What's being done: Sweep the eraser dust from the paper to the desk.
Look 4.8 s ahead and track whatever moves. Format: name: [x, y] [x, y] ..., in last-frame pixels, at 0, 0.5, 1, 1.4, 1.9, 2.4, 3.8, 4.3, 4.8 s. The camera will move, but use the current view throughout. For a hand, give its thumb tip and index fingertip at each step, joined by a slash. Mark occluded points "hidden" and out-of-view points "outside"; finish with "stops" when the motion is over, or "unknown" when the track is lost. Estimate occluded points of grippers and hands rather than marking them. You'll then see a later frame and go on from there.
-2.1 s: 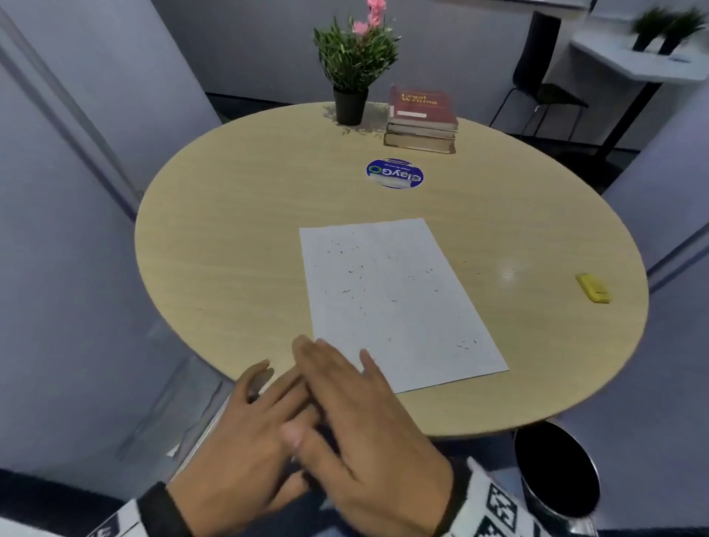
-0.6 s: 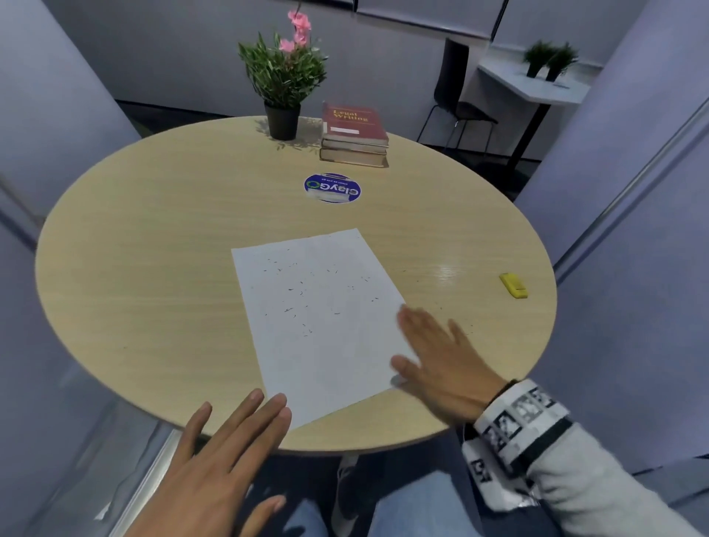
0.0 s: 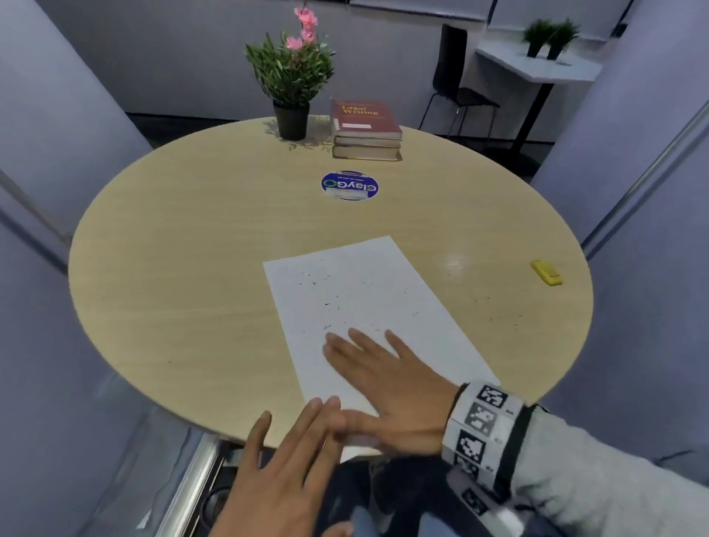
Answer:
white sheet of paper: [363, 330] [347, 337] [345, 338] [340, 334] [338, 323] [308, 322] [327, 331] [329, 345] [327, 348]
dark eraser dust: [327, 293] [313, 297] [313, 297] [313, 297] [313, 297] [323, 273] [335, 267] [380, 259] [396, 253]
left hand: [361, 519]/[338, 425] [349, 483]/[345, 433] [359, 487]/[345, 435] [271, 487]/[281, 421] [334, 446]/[354, 385] [359, 475]/[380, 420] [263, 417]/[302, 395] [304, 428]/[310, 395] [312, 426]/[309, 413]
right hand: [330, 421]/[325, 346] [396, 367]/[396, 304] [405, 345]/[411, 287] [252, 510]/[216, 415] [271, 455]/[254, 372] [329, 404]/[312, 338] [237, 394]/[240, 323] [280, 375]/[283, 306] [257, 367]/[266, 297]

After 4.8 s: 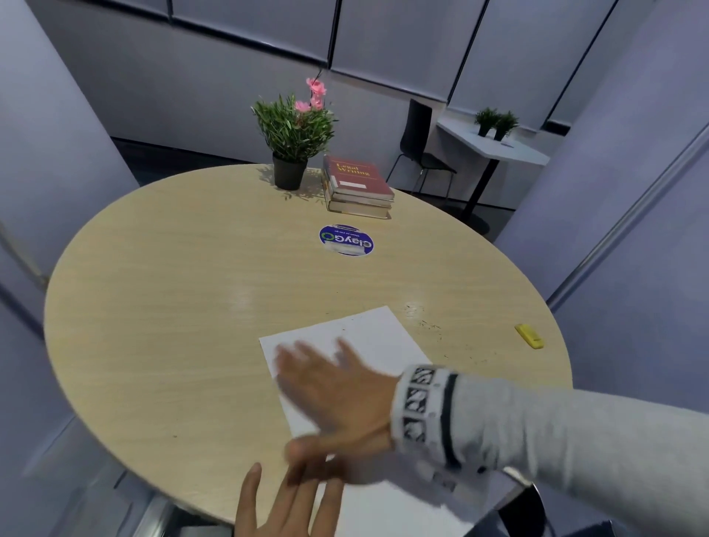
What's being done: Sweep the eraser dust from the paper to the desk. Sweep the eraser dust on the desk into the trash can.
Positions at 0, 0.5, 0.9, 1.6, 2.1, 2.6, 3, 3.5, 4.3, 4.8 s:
white sheet of paper: [371, 423] [369, 424] [378, 426] [377, 420] [334, 413] [311, 412] [302, 402] [293, 376] [388, 377] [388, 377]
dark eraser dust: [423, 321] [423, 321] hidden hidden [427, 319] [427, 319] [427, 319] [427, 319] [458, 357] [493, 354]
left hand: [339, 508]/[328, 491] [318, 497]/[326, 469] outside/[327, 461] [351, 506]/[336, 464] [281, 482]/[280, 451] [263, 522]/[260, 427] [234, 500]/[212, 448] [236, 434]/[225, 362] [443, 315]/[380, 274] [452, 300]/[403, 264]
right hand: [286, 442]/[282, 358] [285, 414]/[291, 341] [354, 340]/[376, 299] [271, 341]/[293, 301] [330, 353]/[346, 311] [355, 407]/[361, 336] [431, 413]/[430, 350] [500, 439]/[474, 368] [541, 522]/[514, 454] [560, 498]/[528, 443]

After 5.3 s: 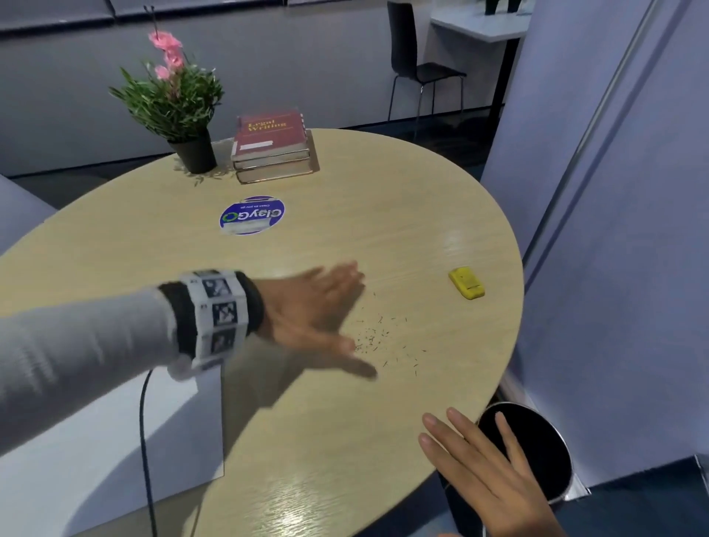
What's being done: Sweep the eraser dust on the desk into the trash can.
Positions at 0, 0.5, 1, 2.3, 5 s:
dark eraser dust: [379, 338] [406, 358] [405, 354] [400, 359] [406, 360]
left hand: [362, 351]/[361, 276] [400, 396]/[404, 305] [395, 423]/[382, 321] [366, 395]/[314, 301] [404, 376]/[376, 286]
right hand: [425, 527]/[413, 434] [437, 531]/[417, 434] [445, 524]/[424, 430] [447, 530]/[423, 432] unknown

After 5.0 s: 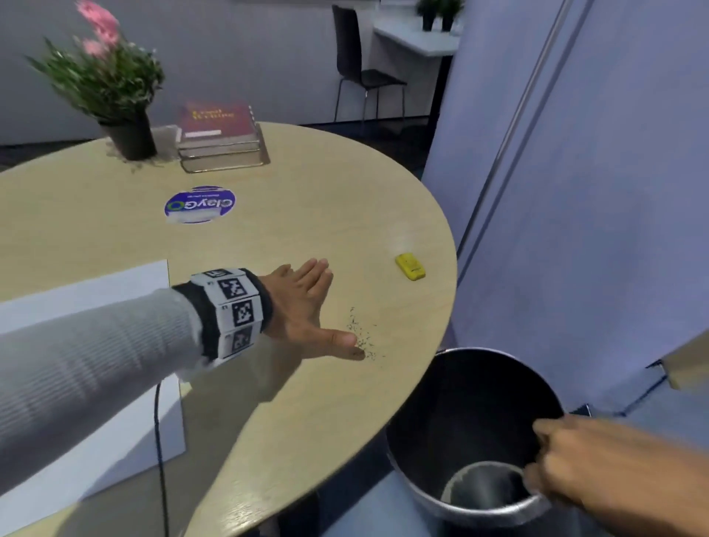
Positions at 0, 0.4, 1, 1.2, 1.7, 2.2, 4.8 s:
black trash can with metal rim: hidden [460, 440] [452, 446] [456, 441] [451, 436] [456, 439] [457, 396]
dark eraser dust: [360, 332] [372, 351] [391, 383] hidden hidden hidden hidden
left hand: [359, 342]/[331, 270] [391, 362]/[370, 283] [414, 419]/[390, 319] [444, 485]/[438, 368] [448, 519]/[420, 385] outside/[432, 422] unknown

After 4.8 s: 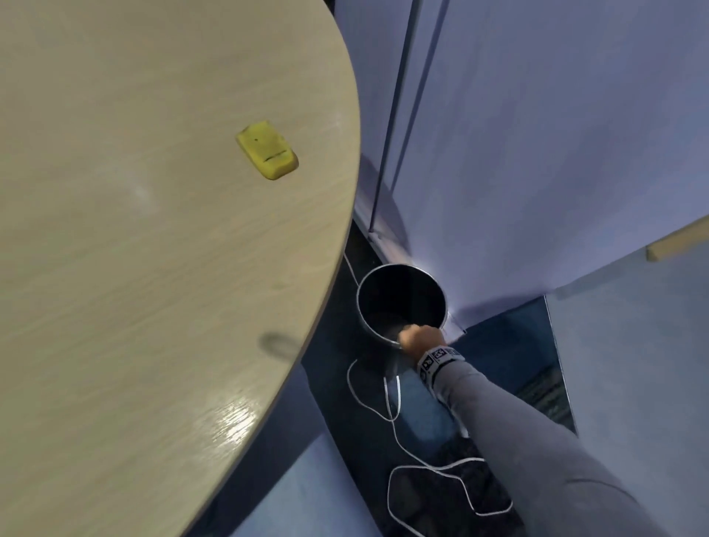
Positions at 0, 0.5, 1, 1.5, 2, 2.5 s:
black trash can with metal rim: [401, 306] [400, 322] [333, 419] stops
right hand: [410, 339]/[408, 340] [395, 372]/[395, 366] outside unknown

